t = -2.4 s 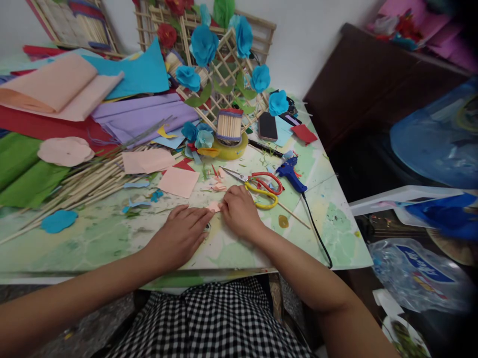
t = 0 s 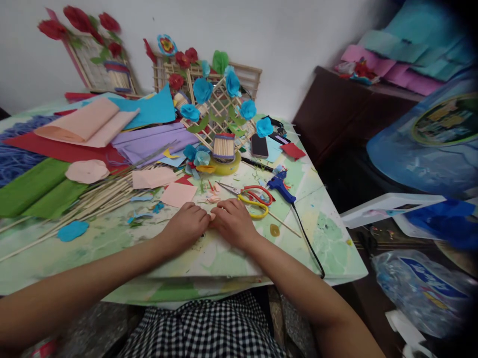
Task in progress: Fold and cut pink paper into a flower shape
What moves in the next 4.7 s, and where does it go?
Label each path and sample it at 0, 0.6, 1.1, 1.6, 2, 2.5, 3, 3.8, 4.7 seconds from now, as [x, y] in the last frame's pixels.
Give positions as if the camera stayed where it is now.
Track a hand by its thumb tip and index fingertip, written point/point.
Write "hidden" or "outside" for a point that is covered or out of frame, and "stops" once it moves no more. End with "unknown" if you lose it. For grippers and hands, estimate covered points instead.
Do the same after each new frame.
small folded pink paper: [211, 216] [211, 222] [212, 215] [209, 220] [213, 220] [221, 211] [218, 215] [220, 210] [216, 205]
left hand: [208, 221]/[207, 223] [206, 229]/[210, 226] [206, 230]/[209, 226] [207, 226]/[210, 222] [213, 220]/[214, 227] [220, 211]/[222, 216] [220, 211]/[219, 216] [216, 207]/[213, 212] [217, 207]/[213, 209]
right hand: [213, 220]/[210, 215] [213, 224]/[215, 226] [213, 218]/[218, 218] [208, 219]/[210, 220] [216, 210]/[216, 217] [227, 201]/[226, 206] [226, 203]/[224, 207] [231, 198]/[231, 204] [217, 208]/[222, 197]

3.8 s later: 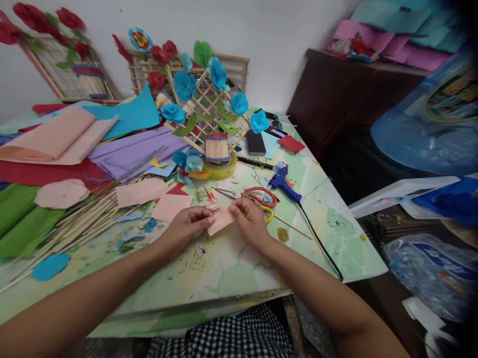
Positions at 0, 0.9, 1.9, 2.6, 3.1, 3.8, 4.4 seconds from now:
left hand: [216, 219]/[213, 224] [216, 219]/[212, 221] [217, 220]/[212, 231] [206, 209]/[203, 221] [207, 211]/[206, 226] [207, 221]/[201, 235] [213, 223]/[209, 233]
right hand: [231, 207]/[232, 213] [216, 221]/[221, 206] [220, 218]/[221, 208] [219, 222]/[218, 208] [220, 227]/[213, 230] [220, 226]/[218, 224] [221, 222]/[224, 227]

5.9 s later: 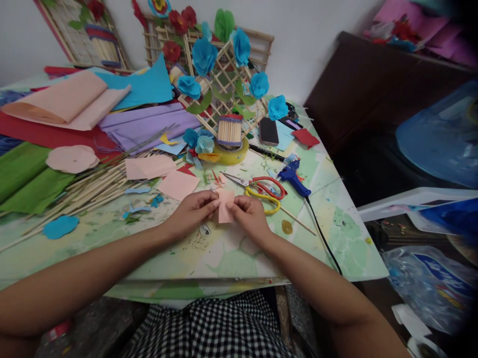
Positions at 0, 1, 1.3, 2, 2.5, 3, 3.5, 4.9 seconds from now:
left hand: [221, 202]/[216, 212] [222, 203]/[216, 214] [222, 203]/[220, 209] [224, 206]/[225, 210] [222, 207]/[222, 210] [217, 200]/[215, 203] [212, 203]/[218, 199] [214, 199]/[212, 208]
right hand: [228, 204]/[228, 213] [224, 206]/[227, 218] [221, 209]/[225, 213] [219, 208]/[221, 213] [222, 212]/[225, 213] [233, 201]/[234, 199] [237, 202]/[234, 199] [226, 208]/[230, 203]

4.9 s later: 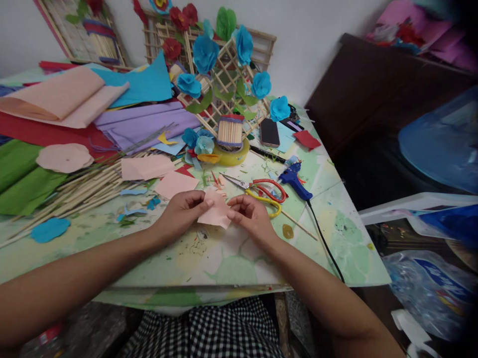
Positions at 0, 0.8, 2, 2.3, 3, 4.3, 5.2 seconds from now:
small folded pink paper: [216, 210] [214, 220] [217, 223] [219, 222] [220, 222] [226, 215] [222, 213]
left hand: [213, 202]/[211, 211] [224, 216]/[218, 221] [224, 223]/[215, 228] [223, 222]/[219, 224] [224, 221]/[216, 227] stops
right hand: [226, 213]/[230, 206] [219, 218]/[229, 206] [222, 212]/[228, 217] [223, 211]/[231, 218] [225, 211]/[226, 216] [224, 217]/[224, 206] [223, 211]/[228, 226]

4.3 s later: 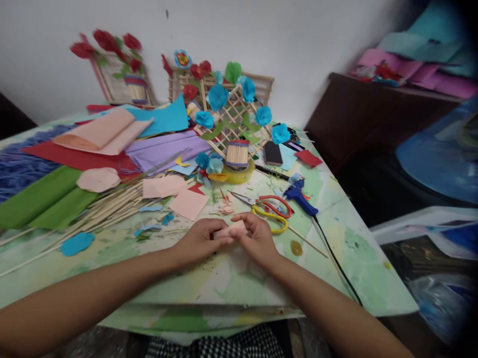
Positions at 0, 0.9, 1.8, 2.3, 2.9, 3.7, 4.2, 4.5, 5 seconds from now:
small folded pink paper: [235, 230] [231, 228] [232, 234] [231, 227] [230, 228] [230, 224] [225, 221] [222, 229] [228, 224]
left hand: [232, 238]/[223, 244] [234, 236]/[222, 243] [229, 228]/[217, 247] [233, 236]/[222, 243] [233, 240]/[222, 245] [231, 233]/[222, 240] [223, 227]/[215, 233] [221, 236]/[211, 241] [217, 217]/[213, 215]
right hand: [233, 231]/[232, 222] [233, 226]/[236, 241] [237, 226]/[244, 241] [235, 230]/[239, 241] [234, 231]/[242, 240] [236, 225]/[246, 235] [242, 228]/[249, 218] [232, 233]/[230, 238] [237, 230]/[235, 235]

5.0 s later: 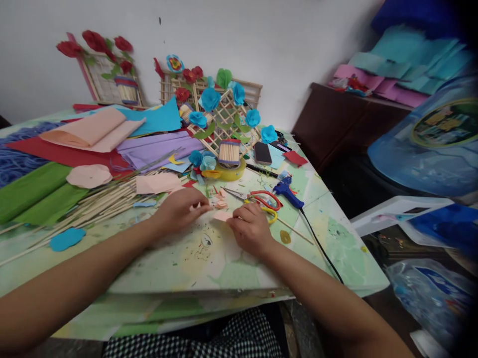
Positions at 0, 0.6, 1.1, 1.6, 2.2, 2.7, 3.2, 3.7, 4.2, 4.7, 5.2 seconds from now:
small folded pink paper: [221, 215] [222, 227] [218, 224] stops
left hand: [211, 208]/[207, 208] [216, 237]/[216, 234] [215, 250]/[218, 236] [216, 250]/[219, 235] [216, 249]/[219, 237] [216, 250]/[219, 237] [214, 251]/[219, 233] [215, 248]/[222, 237] [215, 248]/[219, 237] [213, 253]/[216, 236] [214, 252]/[217, 232]
right hand: [230, 220]/[228, 226] [228, 228]/[230, 230] [221, 218]/[224, 222] [223, 234]/[225, 233] [221, 222]/[229, 226] [221, 222]/[227, 225] [221, 222]/[227, 225] [222, 220]/[227, 222] [224, 230]/[223, 228] [223, 226]/[225, 225] [221, 224]/[224, 227]

